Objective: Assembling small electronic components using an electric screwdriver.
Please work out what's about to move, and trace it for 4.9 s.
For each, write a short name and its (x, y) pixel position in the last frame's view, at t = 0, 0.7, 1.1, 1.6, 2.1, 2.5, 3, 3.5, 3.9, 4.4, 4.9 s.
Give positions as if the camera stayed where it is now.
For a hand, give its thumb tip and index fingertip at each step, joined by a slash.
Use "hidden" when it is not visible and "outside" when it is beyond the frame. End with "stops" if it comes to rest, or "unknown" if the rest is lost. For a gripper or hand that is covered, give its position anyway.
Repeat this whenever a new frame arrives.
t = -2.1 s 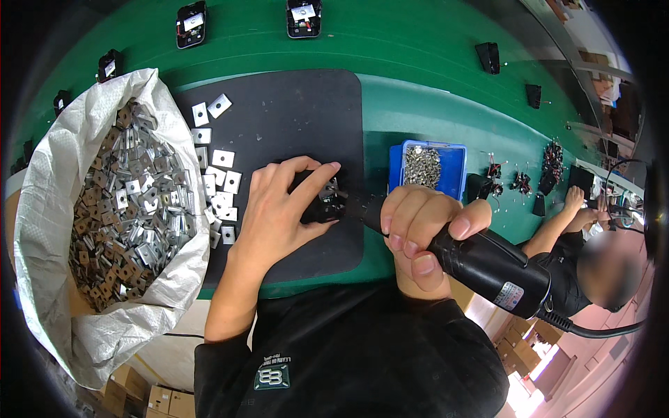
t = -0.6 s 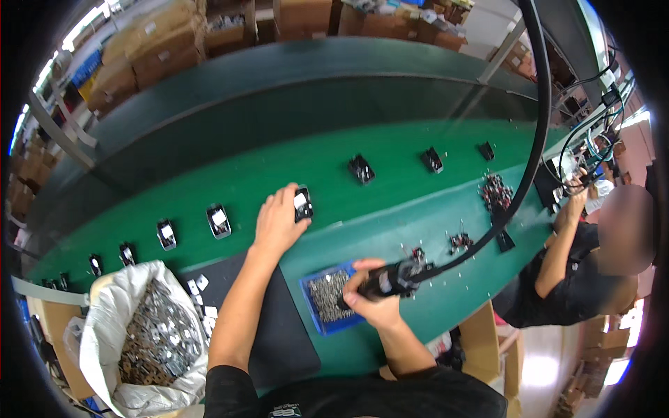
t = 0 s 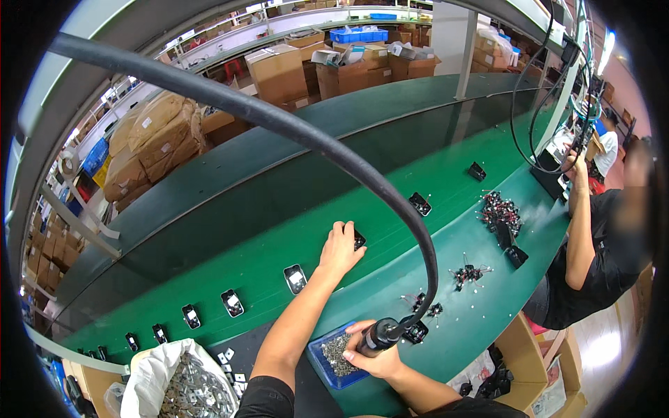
black electric screwdriver: (378, 336) (394, 342) (401, 356) (399, 361) (387, 358) (384, 355) (383, 361) (369, 380) (351, 385) (351, 390) (344, 389)
black plastic housing with circuit board: (356, 240) (286, 380) stops
small metal plate with hole: hidden hidden hidden hidden (278, 407) (280, 404) (285, 383) (282, 379) stops
left hand: (365, 251)/(348, 222) (304, 394)/(293, 389) (291, 413)/(270, 391) (283, 409)/(271, 397) (277, 414)/(271, 404) (278, 410)/(272, 408) (285, 389)/(278, 385) (283, 382)/(278, 369) (273, 384)/(266, 366) (332, 408)/(322, 395) (329, 406)/(317, 397)
right hand: (343, 356)/(347, 331) (386, 349)/(396, 313) (410, 363)/(408, 326) (406, 373)/(409, 334) (398, 367)/(400, 328) (384, 359)/(392, 320) (392, 369)/(396, 331) (380, 400)/(388, 359) (361, 406)/(365, 369) (362, 415)/(363, 378) (354, 411)/(353, 377)

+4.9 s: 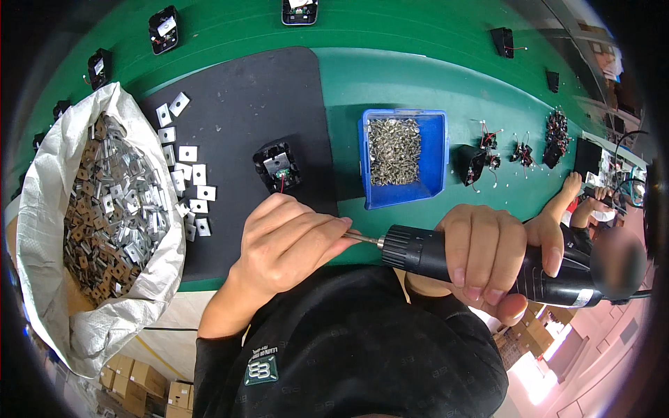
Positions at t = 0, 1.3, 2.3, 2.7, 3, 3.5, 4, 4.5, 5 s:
black electric screwdriver: (491, 263) (417, 204) (398, 205) (399, 205) (398, 204) (384, 237) (523, 241) (452, 150) (439, 153)
black plastic housing with circuit board: (277, 167) (295, 179) (292, 179) (292, 177) (293, 178) (291, 175) (290, 115) (375, 10) outside
small metal plate with hole: (276, 163) (300, 163) (299, 163) (300, 162) (301, 163) (300, 159) (290, 104) (374, 6) outside
left hand: (351, 242)/(341, 223) (301, 200)/(294, 142) (304, 202)/(296, 144) (304, 200)/(297, 143) (305, 202)/(297, 143) (304, 200)/(299, 142) (301, 142)/(280, 73) (369, 38)/outside (458, 39)/outside
right hand: (510, 320)/(557, 265) (378, 218)/(450, 166) (370, 231)/(440, 182) (381, 238)/(474, 165) (379, 235)/(459, 170) (333, 250)/(373, 239) (481, 261)/(541, 228) (412, 154)/(439, 114) (410, 156)/(451, 118)

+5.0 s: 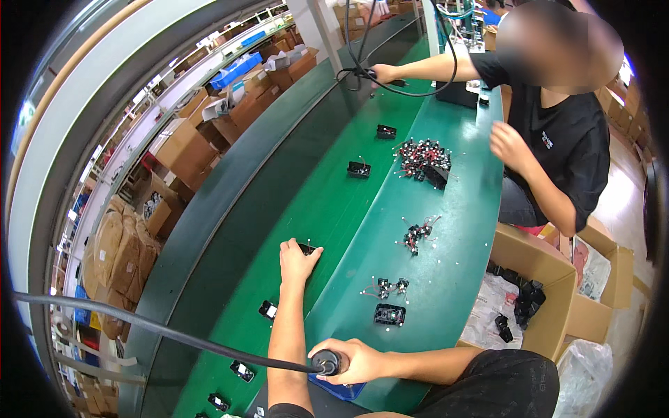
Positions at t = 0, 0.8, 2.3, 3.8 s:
black electric screwdriver: (329, 363) (355, 341) (350, 352) (353, 355)
black plastic housing with circuit board: (305, 251) (320, 411) (320, 405) (320, 405)
small metal plate with hole: hidden hidden outside (324, 399)
left hand: (321, 251)/(289, 238) (336, 407)/(300, 391) outside outside
right hand: (320, 377)/(309, 354) (340, 355)/(333, 326) (351, 356)/(333, 323) (359, 365)/(346, 330)

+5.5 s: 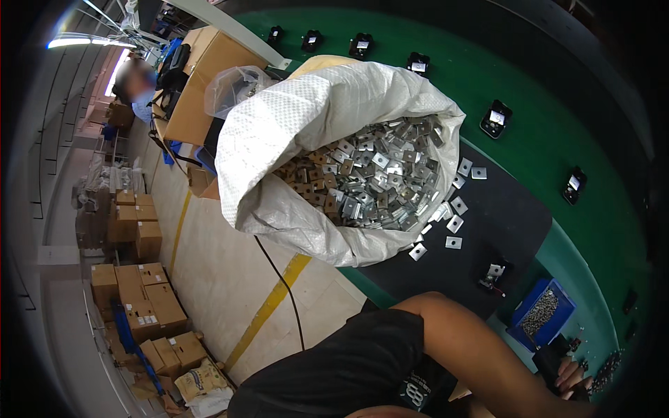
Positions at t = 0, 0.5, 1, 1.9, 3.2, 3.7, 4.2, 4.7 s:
black electric screwdriver: (556, 374) (558, 384) (560, 391) (556, 384) (557, 387) stops

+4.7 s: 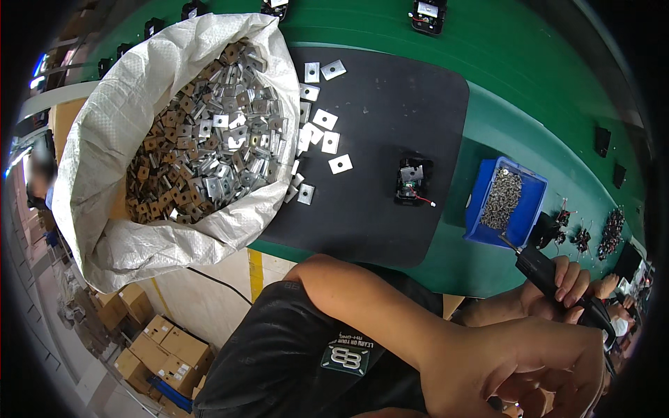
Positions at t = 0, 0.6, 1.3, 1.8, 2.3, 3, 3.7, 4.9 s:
black electric screwdriver: (562, 289) (562, 288) (581, 316) (559, 320) (559, 319) (558, 315) (546, 317) (543, 325)
right hand: (576, 311)/(600, 288) (573, 319)/(599, 291) (577, 327)/(604, 297) (567, 365)/(603, 336) (565, 362)/(603, 329) (559, 359)/(594, 329) (545, 370)/(586, 344) (537, 380)/(576, 361)

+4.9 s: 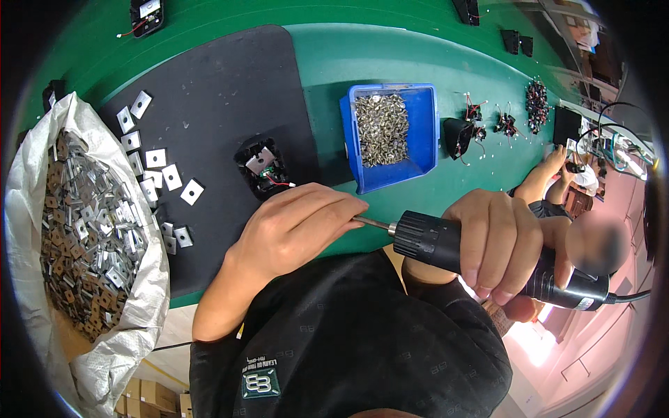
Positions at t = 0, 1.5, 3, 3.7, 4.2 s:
black electric screwdriver: (500, 259) (435, 218) (544, 211) (614, 206) (599, 197)
black plastic housing with circuit board: (262, 167) (271, 174) (269, 174) outside outside
black plastic housing with circuit board: (466, 10) (466, 10) (466, 10) (466, 10) (446, 4)
small metal plate with hole: (260, 160) (276, 162) (270, 163) outside outside
left hand: (354, 225)/(355, 203) (285, 192)/(272, 133) (280, 193)/(268, 137) (317, 2)/outside (435, 16)/outside
right hand: (521, 322)/(563, 287) (408, 271)/(478, 204) (486, 278)/(569, 190) (618, 232)/(627, 164) (613, 215)/(624, 163)

